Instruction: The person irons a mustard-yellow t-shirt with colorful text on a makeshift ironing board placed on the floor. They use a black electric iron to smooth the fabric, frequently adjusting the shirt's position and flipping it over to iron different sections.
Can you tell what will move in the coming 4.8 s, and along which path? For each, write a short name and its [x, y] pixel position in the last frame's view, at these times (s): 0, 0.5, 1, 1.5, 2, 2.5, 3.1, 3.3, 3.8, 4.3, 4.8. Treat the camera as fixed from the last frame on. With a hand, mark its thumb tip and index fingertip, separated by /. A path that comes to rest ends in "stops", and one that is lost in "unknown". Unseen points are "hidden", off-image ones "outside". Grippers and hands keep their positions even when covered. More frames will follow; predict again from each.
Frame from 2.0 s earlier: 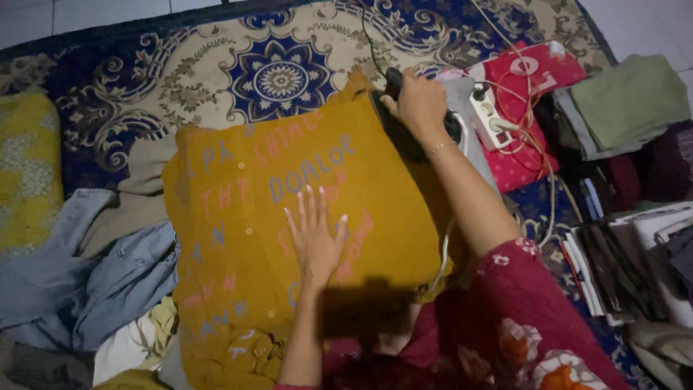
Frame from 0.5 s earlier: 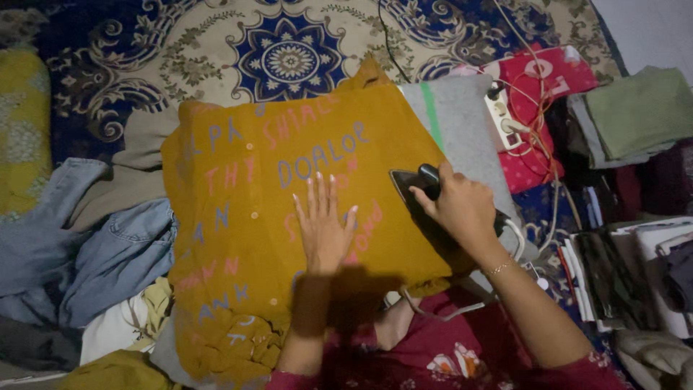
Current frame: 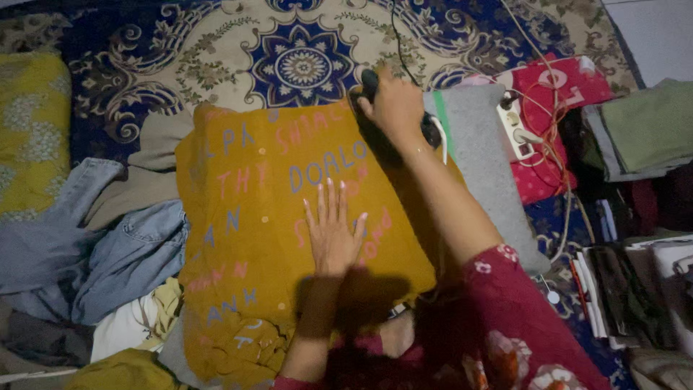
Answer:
black electric iron: [395, 117] [441, 228] [378, 151] [410, 217] [366, 167] [367, 218] [348, 260] [323, 270] [456, 252] [347, 287] [496, 254]
left hand: [363, 214]/[339, 183] [363, 218]/[338, 186] [362, 217]/[337, 185] [361, 217]/[331, 184] [364, 228]/[320, 186] [260, 260]/[218, 231] [230, 252]/[204, 231] [230, 251]/[206, 229] [234, 252]/[205, 232] stops
right hand: [360, 99]/[382, 73] [414, 212]/[446, 198] [348, 132]/[375, 114] [380, 199]/[412, 187] [336, 151]/[362, 133] [337, 217]/[349, 190] [316, 280]/[325, 243] [293, 293]/[303, 254] [433, 269]/[446, 228] [317, 316]/[328, 278] [466, 265]/[488, 234]

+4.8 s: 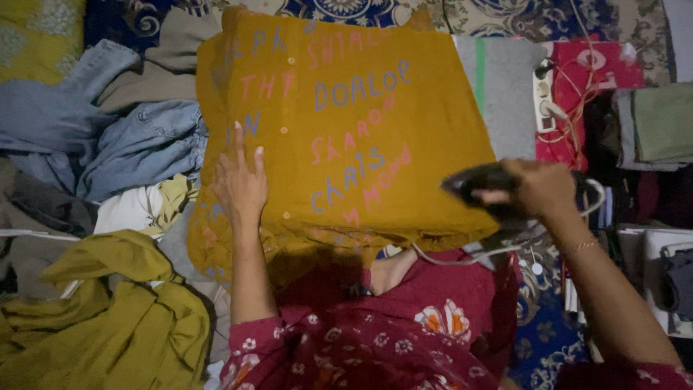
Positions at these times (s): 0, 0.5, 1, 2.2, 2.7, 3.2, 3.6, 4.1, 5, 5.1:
black electric iron: [512, 192] [477, 191] [326, 166] [306, 176] [350, 130] [322, 211] [321, 127] [428, 154] [377, 190] [405, 190]
mustard-yellow shirt with colorful text: [338, 139] [335, 138] [316, 137] [313, 136] [316, 138] [328, 135] [325, 133] [334, 134] [349, 136] [351, 136]
left hand: [260, 152]/[234, 125] [255, 158]/[220, 133] [279, 210]/[266, 219] [276, 210]/[254, 212] [276, 210]/[258, 205] [284, 214]/[266, 203] [281, 213]/[263, 201] [288, 160]/[274, 136] stops
right hand: [481, 199]/[509, 173] [445, 201]/[470, 172] [287, 171]/[307, 140] [268, 183]/[286, 148] [314, 116]/[348, 102] [302, 196]/[329, 192] [305, 95]/[327, 89] [413, 124]/[446, 119] [352, 218]/[365, 186] [379, 213]/[386, 182]

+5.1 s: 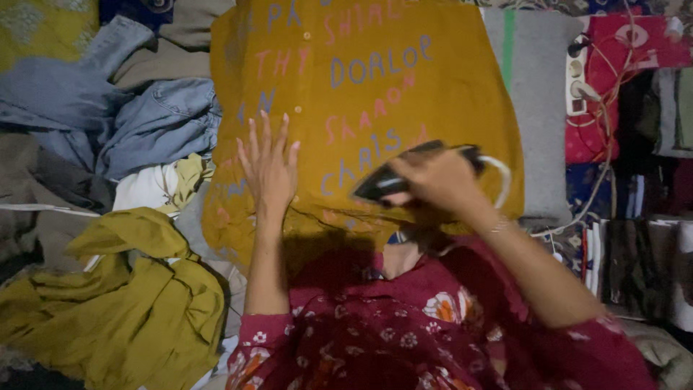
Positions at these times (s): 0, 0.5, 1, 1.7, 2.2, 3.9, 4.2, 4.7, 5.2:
black electric iron: [418, 175] [501, 167] [441, 171] [666, 70] outside [563, 96] stops
mustard-yellow shirt with colorful text: [363, 117] [355, 117] [360, 121] [362, 112] [372, 108] [326, 128] [317, 134] [327, 62] [292, 48]
left hand: [297, 146]/[284, 117] [297, 144]/[283, 116] [295, 144]/[283, 117] [407, 152]/[396, 117] [408, 145]/[399, 112] [82, 190]/[89, 176] [85, 192]/[102, 182] outside outside
right hand: [391, 198]/[399, 166] [469, 196]/[486, 162] [389, 196]/[406, 164] [507, 123]/[549, 112] [533, 30]/outside [573, 126]/[582, 124] [539, 147]/[541, 134] outside [641, 54]/[621, 58]

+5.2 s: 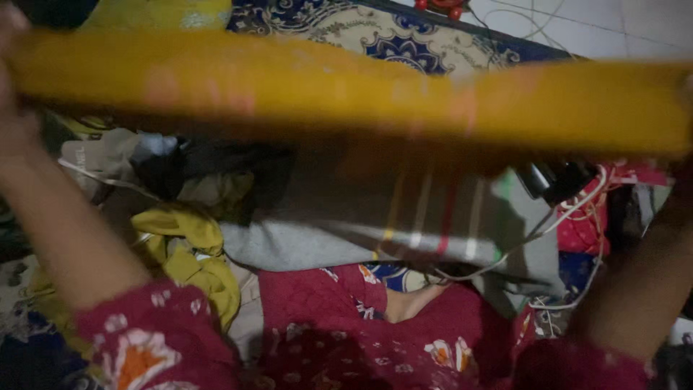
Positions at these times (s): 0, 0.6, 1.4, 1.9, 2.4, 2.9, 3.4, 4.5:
mustard-yellow shirt with colorful text: [357, 92] [353, 182] [365, 163] [371, 117] [365, 153] [358, 159] stops
left hand: [82, 77]/[74, 78] [192, 223]/[183, 228] [263, 131]/[252, 135] outside [318, 210]/[318, 201] [336, 243]/[337, 235] [322, 269]/[328, 252] [329, 250]/[332, 249]
right hand: [654, 150]/[636, 150] [505, 235]/[505, 241] [481, 111]/[485, 117] [527, 2]/outside [512, 185]/[511, 184] [506, 228]/[505, 228] [479, 266]/[478, 258] [457, 281]/[455, 277]

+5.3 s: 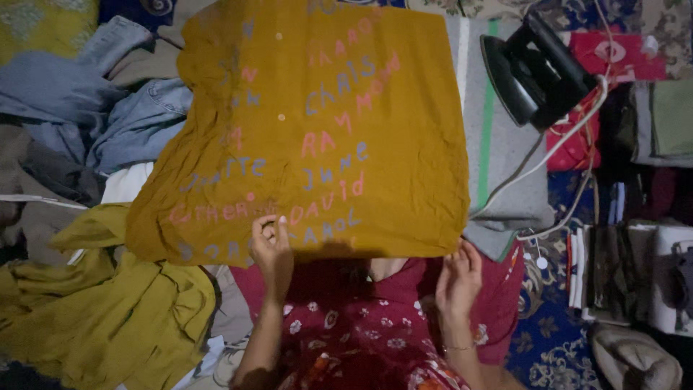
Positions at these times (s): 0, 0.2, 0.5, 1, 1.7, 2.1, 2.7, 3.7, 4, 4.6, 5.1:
mustard-yellow shirt with colorful text: [312, 132] [311, 131] [308, 138] [302, 118] [306, 95] [318, 42] [311, 54] [314, 73] stops
left hand: [282, 220]/[277, 221] [281, 218]/[275, 219] [280, 222]/[274, 222] [216, 151]/[211, 153] [194, 1]/[193, 9] outside [284, 138]/[283, 107] [274, 152]/[268, 149] [267, 160]/[267, 153] [259, 157]/[268, 147] [262, 160]/[271, 148]
right hand: [452, 255]/[464, 243] [443, 258]/[456, 243] [456, 259]/[465, 258] [474, 212]/[473, 199] outside outside [422, 121]/[432, 108] [453, 162]/[455, 154] [456, 164]/[456, 156] [455, 169]/[455, 157] [460, 162]/[456, 150]

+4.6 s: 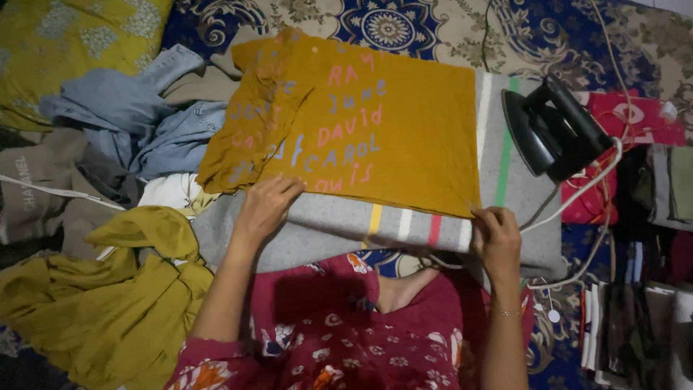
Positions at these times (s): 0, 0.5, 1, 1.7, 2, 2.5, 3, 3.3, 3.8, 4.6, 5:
black electric iron: [553, 129] [553, 129] [553, 129] [553, 129] [553, 129] [553, 129] [560, 119] [551, 122] [446, 128] [434, 199] [435, 162]
left hand: [291, 194]/[301, 186] [293, 196]/[303, 186] [300, 199]/[304, 192] [337, 193]/[323, 190] [394, 192]/[387, 187] [463, 222]/[476, 199] [475, 237]/[487, 203] [467, 246]/[477, 218] [466, 254]/[467, 232] [325, 172]/[314, 161] [311, 179]/[293, 168]
right hand: [476, 221]/[477, 210] [482, 215]/[478, 203] [478, 225]/[476, 210] [476, 238]/[474, 218] [476, 239]/[475, 220] [488, 237]/[486, 221] [573, 110]/[604, 88] [548, 97]/[577, 90] [418, 109]/[442, 92] [398, 193]/[428, 174] [396, 156]/[428, 138]

